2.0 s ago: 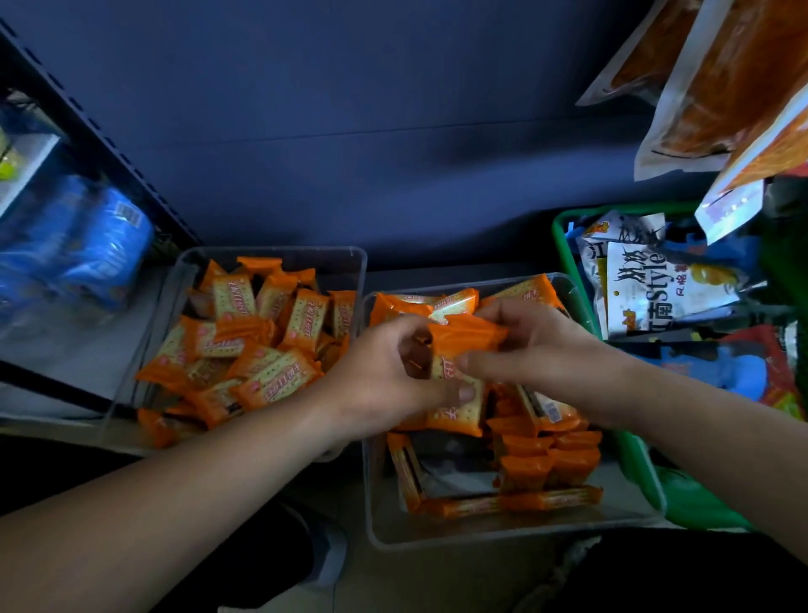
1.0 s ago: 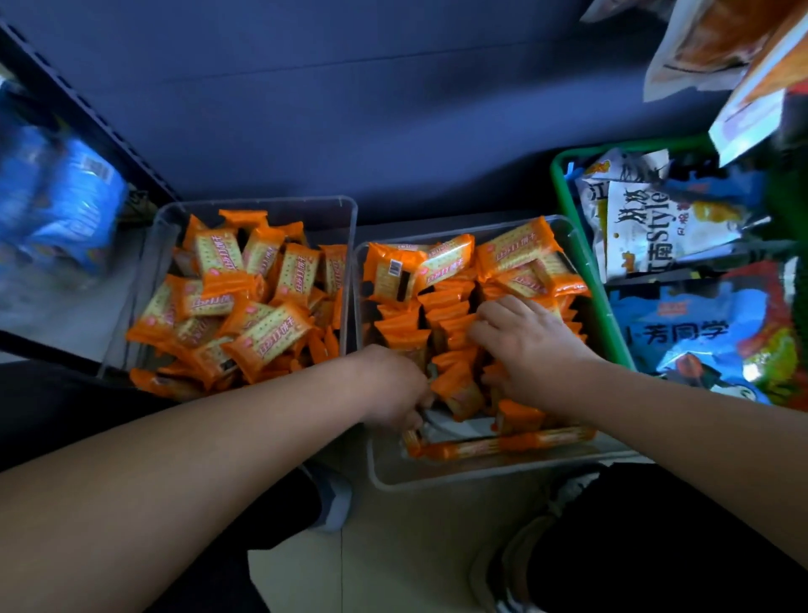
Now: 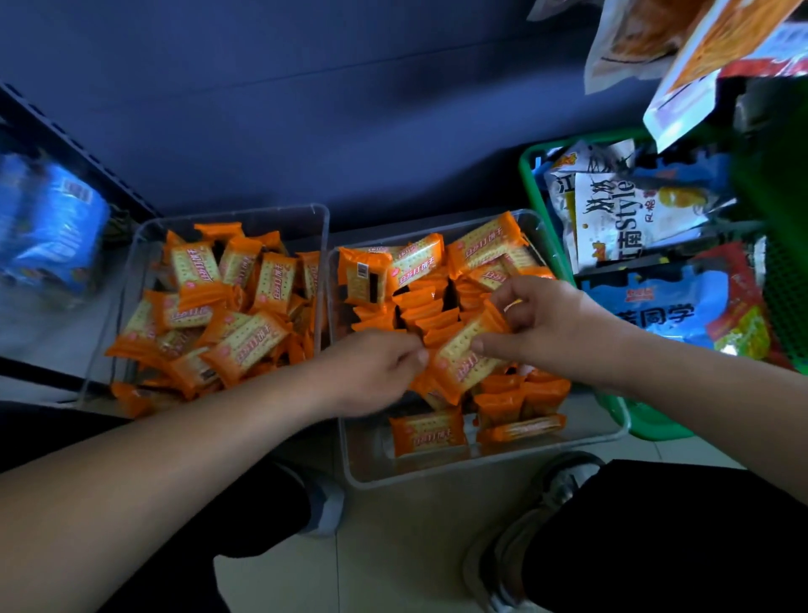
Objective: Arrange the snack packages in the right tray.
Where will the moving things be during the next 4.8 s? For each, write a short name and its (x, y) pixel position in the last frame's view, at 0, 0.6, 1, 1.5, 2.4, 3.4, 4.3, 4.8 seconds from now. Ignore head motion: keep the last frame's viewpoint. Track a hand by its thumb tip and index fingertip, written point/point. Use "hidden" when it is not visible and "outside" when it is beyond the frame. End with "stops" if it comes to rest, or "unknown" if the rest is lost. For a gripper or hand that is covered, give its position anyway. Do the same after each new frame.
orange cracker packet: (465, 354) (489, 360) (487, 359) (461, 324) (445, 335) (447, 383) (453, 383) hidden
orange cracker packet: (428, 432) (437, 449) (444, 447) (374, 359) (408, 345) (455, 420) (458, 425) (453, 443)
orange cracker packet: (523, 428) (523, 428) (523, 428) (523, 428) (523, 428) (523, 428) (511, 432) (481, 375)
left hand: (430, 357)/(415, 382) (417, 446)/(425, 440) (440, 468)/(442, 439) (360, 356)/(375, 326) (431, 336)/(421, 280) (467, 408)/(449, 373) (447, 434)/(432, 409) (414, 401)/(429, 391)
right hand: (472, 346)/(482, 316) (507, 333)/(502, 305) (495, 328)/(491, 301) (476, 304)/(474, 285) (435, 362)/(443, 334) (491, 345)/(495, 353) (518, 432)/(523, 424) (497, 373)/(505, 369)

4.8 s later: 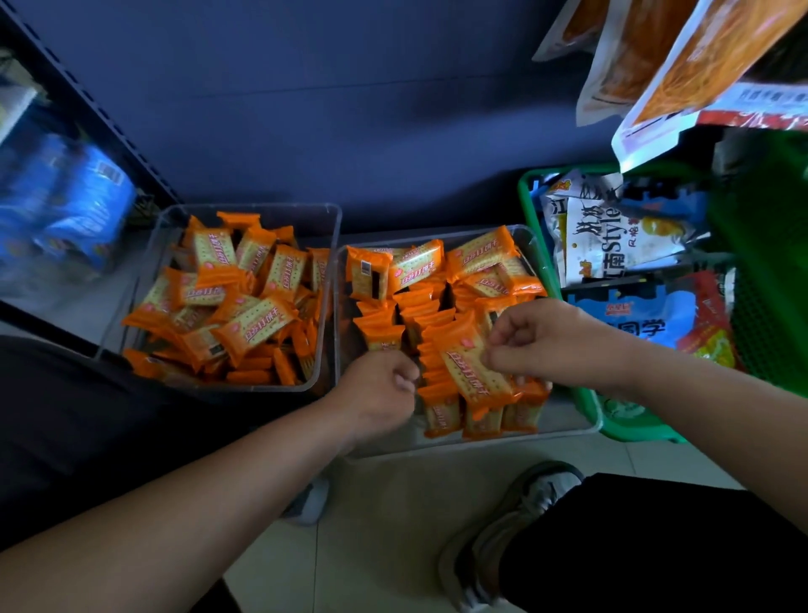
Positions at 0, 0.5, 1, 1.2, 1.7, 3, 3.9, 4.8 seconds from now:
orange cracker packet: (470, 363) (427, 357) (456, 421) (444, 420) (441, 411) (445, 420) stops
orange cracker packet: (367, 274) (367, 274) (367, 274) (367, 274) (367, 274) (467, 276) (435, 264) (442, 272)
orange cracker packet: (415, 265) (415, 265) (415, 265) (415, 265) (415, 265) (408, 267) (333, 254) (418, 309)
left hand: (406, 388)/(421, 379) (422, 366)/(420, 327) (456, 414)/(447, 421) (445, 396)/(418, 382) (441, 408)/(417, 408) (391, 267)/(400, 242) (311, 245)/(310, 246) (407, 266)/(401, 233)
right hand: (484, 361)/(491, 359) (445, 354)/(447, 348) (490, 356)/(494, 356) (493, 356)/(497, 354) (468, 364)/(472, 360) (472, 257)/(464, 254) (438, 266)/(427, 250) (405, 267)/(409, 261)

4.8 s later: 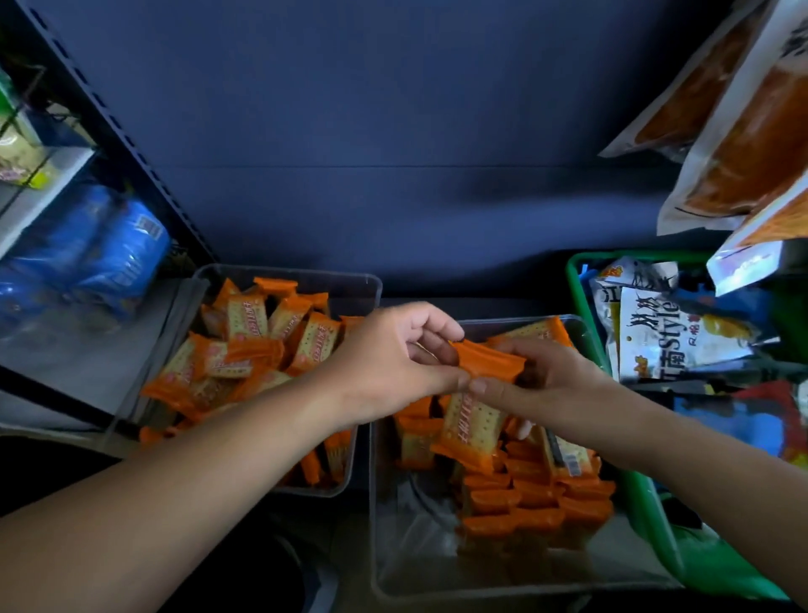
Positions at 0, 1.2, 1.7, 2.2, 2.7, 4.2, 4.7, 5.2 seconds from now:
orange cracker packet: (490, 364) (454, 388) (479, 423) hidden hidden hidden hidden hidden
orange cracker packet: (473, 420) (371, 419) (415, 480) (427, 498) (425, 498) (410, 473) stops
orange cracker packet: (568, 455) (568, 455) (568, 455) (568, 455) (573, 459) (625, 437) (563, 424) (480, 384)
orange cracker packet: hidden hidden hidden hidden hidden (537, 429) (442, 398) (449, 362)
left hand: (467, 376)/(461, 336) (367, 415)/(372, 396) (444, 467)/(441, 445) (435, 491)/(431, 461) (429, 490)/(438, 451) (524, 435)/(524, 433) (428, 341)/(435, 360) (437, 411)/(433, 395)
right hand: (470, 384)/(469, 368) (420, 469)/(411, 416) (465, 434)/(466, 417) (552, 448)/(562, 456) (555, 447)/(562, 452) (632, 419)/(588, 402) (541, 391)/(533, 378) (486, 325)/(458, 348)

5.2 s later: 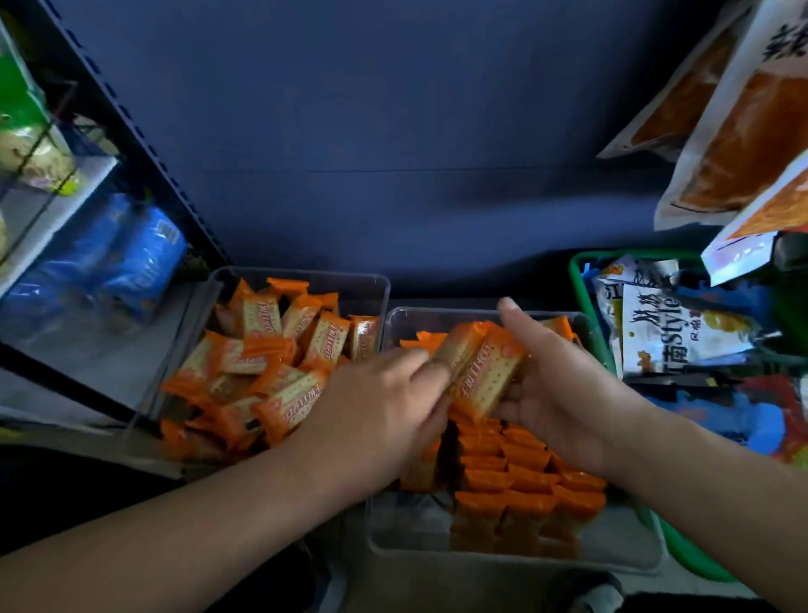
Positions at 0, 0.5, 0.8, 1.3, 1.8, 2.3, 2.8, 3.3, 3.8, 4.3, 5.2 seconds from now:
orange cracker packet: (487, 373) (485, 386) (436, 358) (414, 452) hidden hidden hidden hidden hidden hidden hidden
orange cracker packet: (457, 354) (454, 359) (460, 400) (418, 476) (419, 481) (422, 489) (420, 489) (420, 489) (420, 489) (420, 489) hidden
orange cracker packet: (553, 330) (553, 330) (553, 330) (553, 330) (553, 330) (553, 330) (546, 339) (465, 345) (432, 368) (428, 412) (416, 508)
orange cracker packet: (575, 367) (575, 367) (575, 367) (575, 367) (575, 367) (575, 367) (579, 363) (546, 343) (483, 361) (472, 392) (417, 482)
left hand: (446, 398)/(443, 384) (454, 370)/(446, 334) (456, 418)/(446, 350) (374, 422)/(380, 369) (387, 446)/(399, 398) (426, 443)/(424, 434) (525, 358)/(531, 334) (478, 377)/(477, 330) (417, 364)/(419, 325) (431, 407)/(436, 362) (372, 438)/(390, 405)
right hand: (492, 317)/(465, 340) (477, 347)/(465, 334) (447, 381)/(440, 351) (409, 490)/(402, 444) (407, 495)/(408, 444) (433, 461)/(433, 416) (560, 374)/(577, 375) (547, 363)/(555, 343) (501, 374)/(470, 361) (469, 393)/(468, 364) (413, 526)/(409, 466)

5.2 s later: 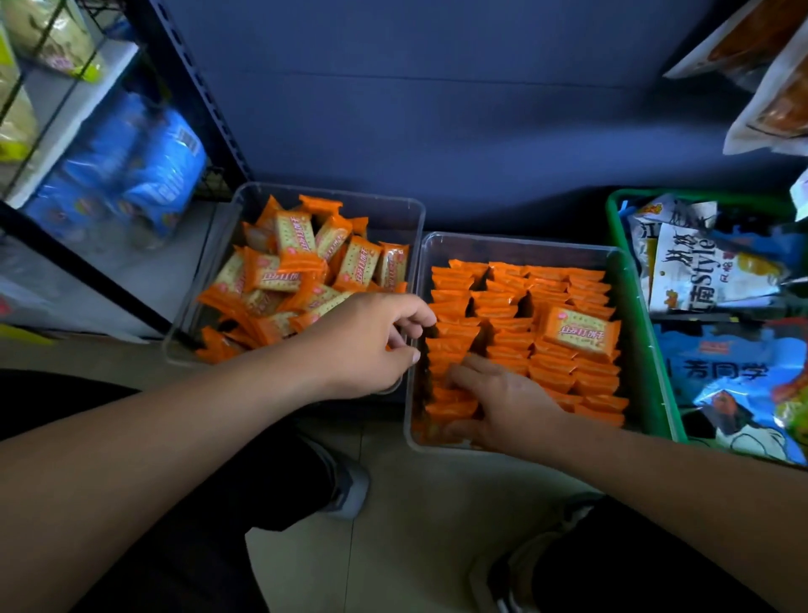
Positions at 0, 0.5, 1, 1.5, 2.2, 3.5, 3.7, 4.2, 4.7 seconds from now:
orange cracker packet: (451, 417) (439, 424) (447, 434) (447, 434) hidden hidden hidden hidden hidden
orange cracker packet: (452, 396) (440, 409) (448, 412) (448, 412) hidden hidden hidden hidden hidden
orange cracker packet: (579, 331) (579, 331) (564, 319) (569, 339) (587, 431) hidden hidden hidden hidden
left hand: (419, 348)/(438, 318) (417, 356)/(430, 340) (485, 351)/(494, 340) (566, 351)/(558, 313) (612, 441)/(605, 433) (541, 400)/(532, 394) (470, 412)/(450, 402) (460, 401)/(457, 368) (386, 322)/(391, 291)
right hand: (448, 432)/(443, 382) (445, 423)/(434, 407) (546, 327)/(549, 302) (583, 366)/(598, 347) (683, 401)/(682, 401) (613, 419)/(618, 405) (556, 479)/(563, 458) (558, 434)/(563, 425) (481, 312)/(475, 291)

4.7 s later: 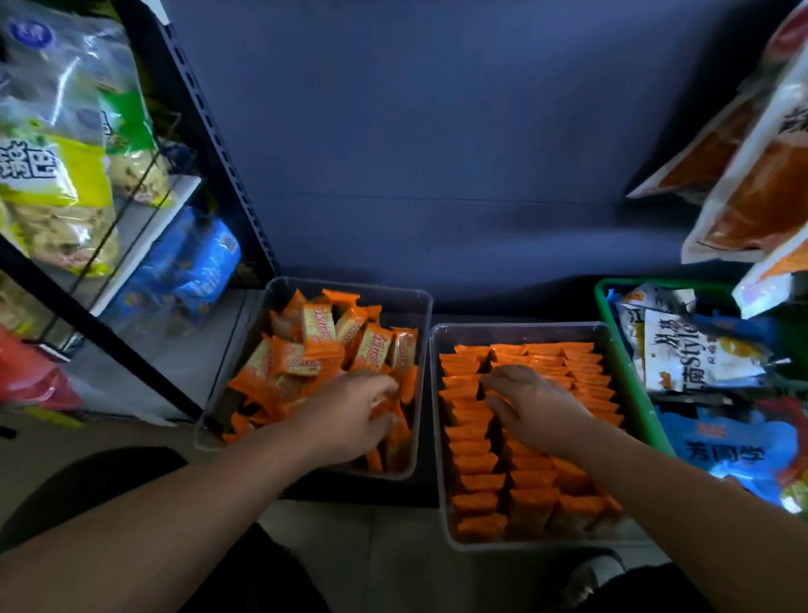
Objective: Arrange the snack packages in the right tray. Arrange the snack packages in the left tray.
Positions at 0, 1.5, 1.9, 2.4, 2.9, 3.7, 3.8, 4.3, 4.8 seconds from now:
clear plastic tray with rows of snacks: (537, 432) (532, 384) stops
clear plastic tray with loose snacks: (328, 377) (325, 404) (326, 430) (336, 429) (336, 434) (338, 427) (340, 418) (343, 413) (333, 414)
orange cracker packet: (319, 326) (319, 326) (319, 326) (318, 331) (316, 336) (386, 393) (394, 392) (384, 377) (371, 359)
left hand: (400, 410)/(404, 379) (381, 504)/(368, 508) (388, 467)/(380, 471) (356, 363)/(357, 328) (317, 328)/(301, 324) (394, 385)/(405, 345) (402, 388)/(402, 340) (397, 392)/(406, 348) (373, 372)/(383, 339)
right hand: (487, 397)/(481, 376) (442, 473)/(428, 407) (410, 409)/(416, 405) (393, 344)/(397, 345) (374, 363)/(379, 355) (418, 346)/(421, 347) (421, 348)/(423, 348) (418, 349)/(418, 348) (377, 378)/(372, 341)

